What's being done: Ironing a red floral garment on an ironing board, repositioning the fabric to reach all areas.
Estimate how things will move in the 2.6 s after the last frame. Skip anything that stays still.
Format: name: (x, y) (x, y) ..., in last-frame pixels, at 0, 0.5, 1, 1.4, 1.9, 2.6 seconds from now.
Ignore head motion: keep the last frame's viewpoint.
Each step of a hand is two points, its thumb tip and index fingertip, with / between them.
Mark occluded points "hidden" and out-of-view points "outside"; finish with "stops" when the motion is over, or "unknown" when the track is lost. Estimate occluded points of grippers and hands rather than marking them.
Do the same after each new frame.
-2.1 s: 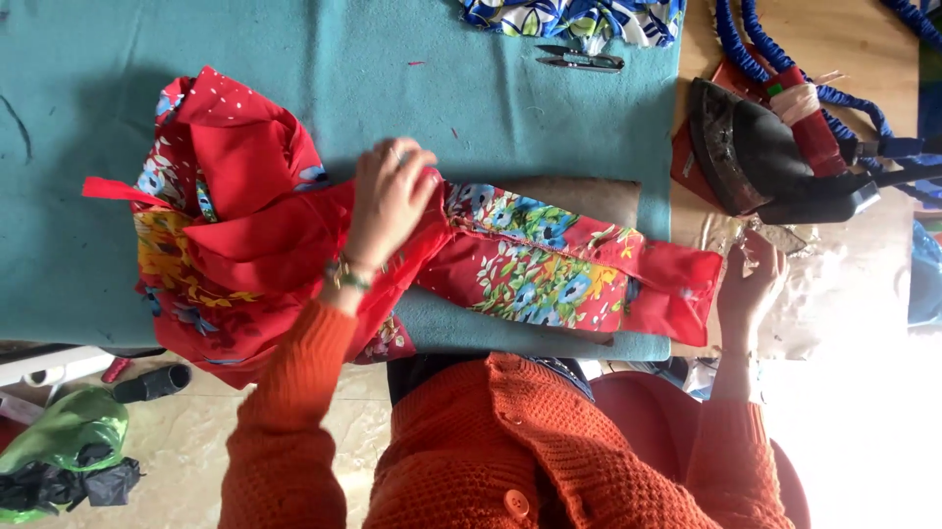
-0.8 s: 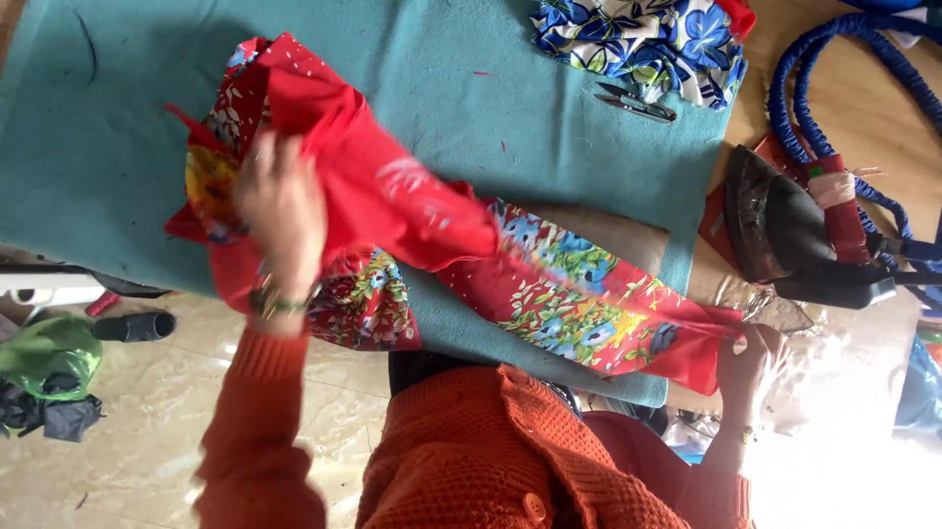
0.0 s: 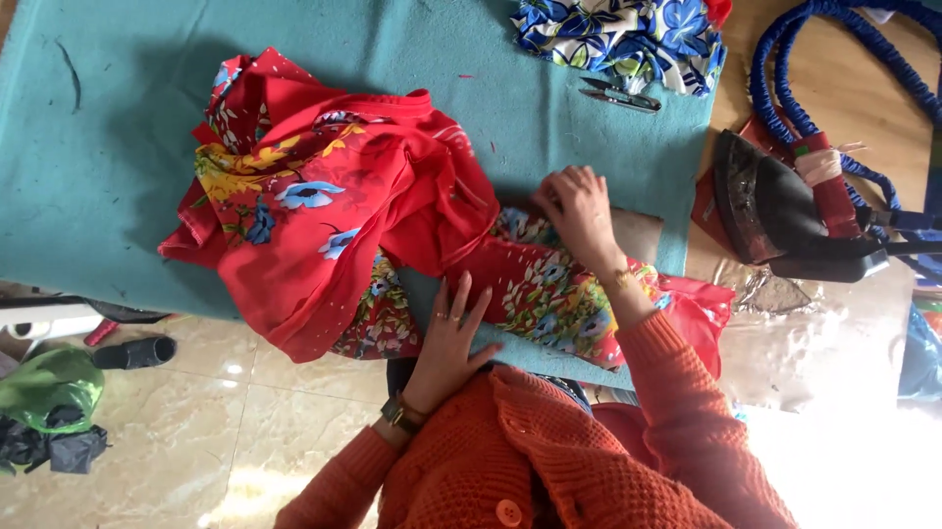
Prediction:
red floral garment: (390, 213) (402, 220) stops
left hand: (505, 341)/(495, 290) (505, 271)/(509, 224) (487, 287)/(481, 237) (534, 285)/(517, 259) (543, 315)/(549, 280) (613, 339)/(624, 303)
right hand: (535, 200)/(546, 198) (664, 298)/(664, 271) (745, 330)/(751, 320) (650, 294)/(652, 275) (645, 322)/(636, 301) (667, 312)/(677, 288)

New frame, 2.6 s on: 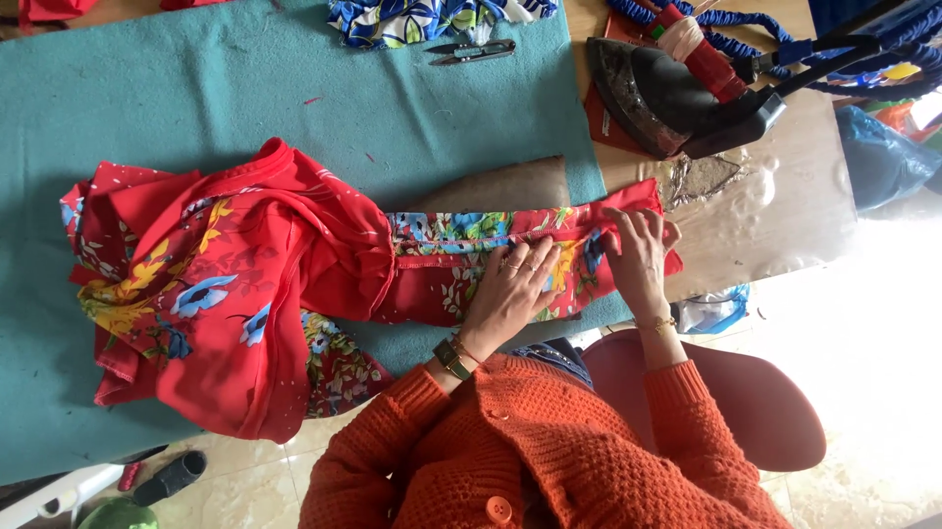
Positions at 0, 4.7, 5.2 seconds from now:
red floral garment: (316, 272) (295, 258) (297, 276)
left hand: (561, 289)/(557, 251) (506, 345)/(490, 331) (498, 294)/(477, 250)
right hand: (607, 237)/(605, 211) (741, 103)/(790, 48) (657, 44)/(660, 25)

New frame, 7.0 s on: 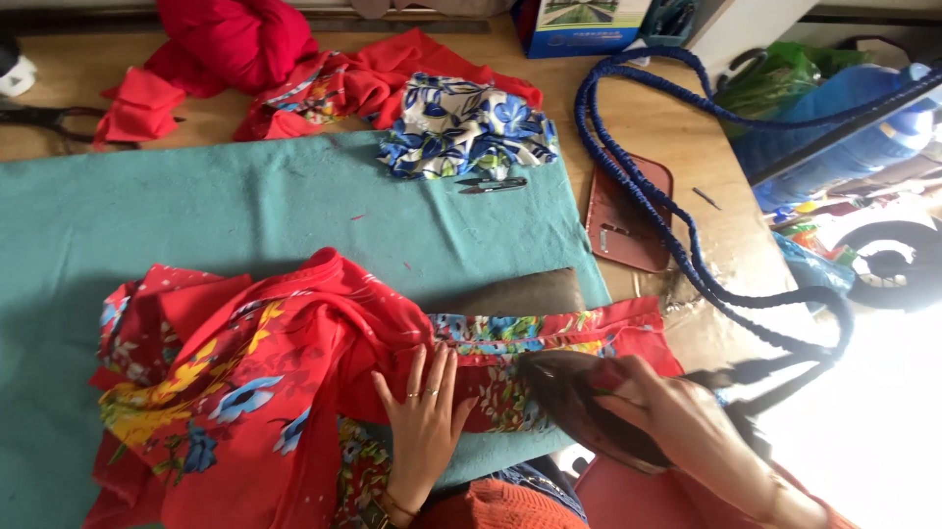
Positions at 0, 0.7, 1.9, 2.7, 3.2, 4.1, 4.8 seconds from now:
red floral garment: (331, 375) (337, 374) (339, 369) (345, 365) (351, 353) (331, 365) (311, 386)
black steam iron: (611, 408) (616, 402) (556, 390) (758, 303) (636, 224) (645, 224) (645, 224)
left hand: (476, 401)/(455, 354) (459, 401)/(445, 356) (436, 391)/(421, 353) (505, 402)/(496, 352) (494, 358)/(484, 319) (447, 367)/(434, 343) (405, 350)/(377, 307)
right hand: (602, 405)/(617, 372) (600, 397)/(623, 370) (533, 390)/(547, 339) (741, 269)/(750, 264) (627, 181)/(631, 185) (688, 328)/(685, 324) (603, 299)/(604, 292)

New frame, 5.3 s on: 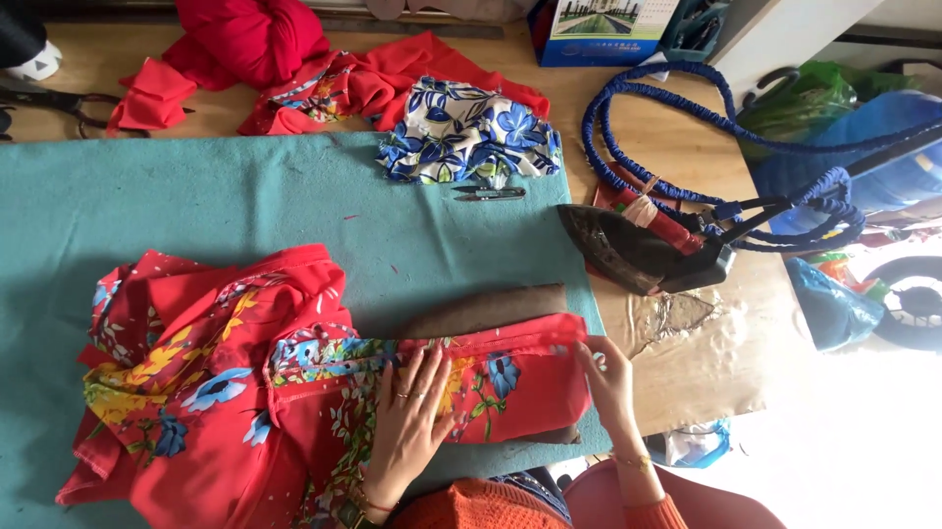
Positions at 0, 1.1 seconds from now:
left hand: (465, 412)/(449, 359) (388, 353)/(377, 356)
right hand: (580, 346)/(575, 346) (603, 321)/(595, 321)

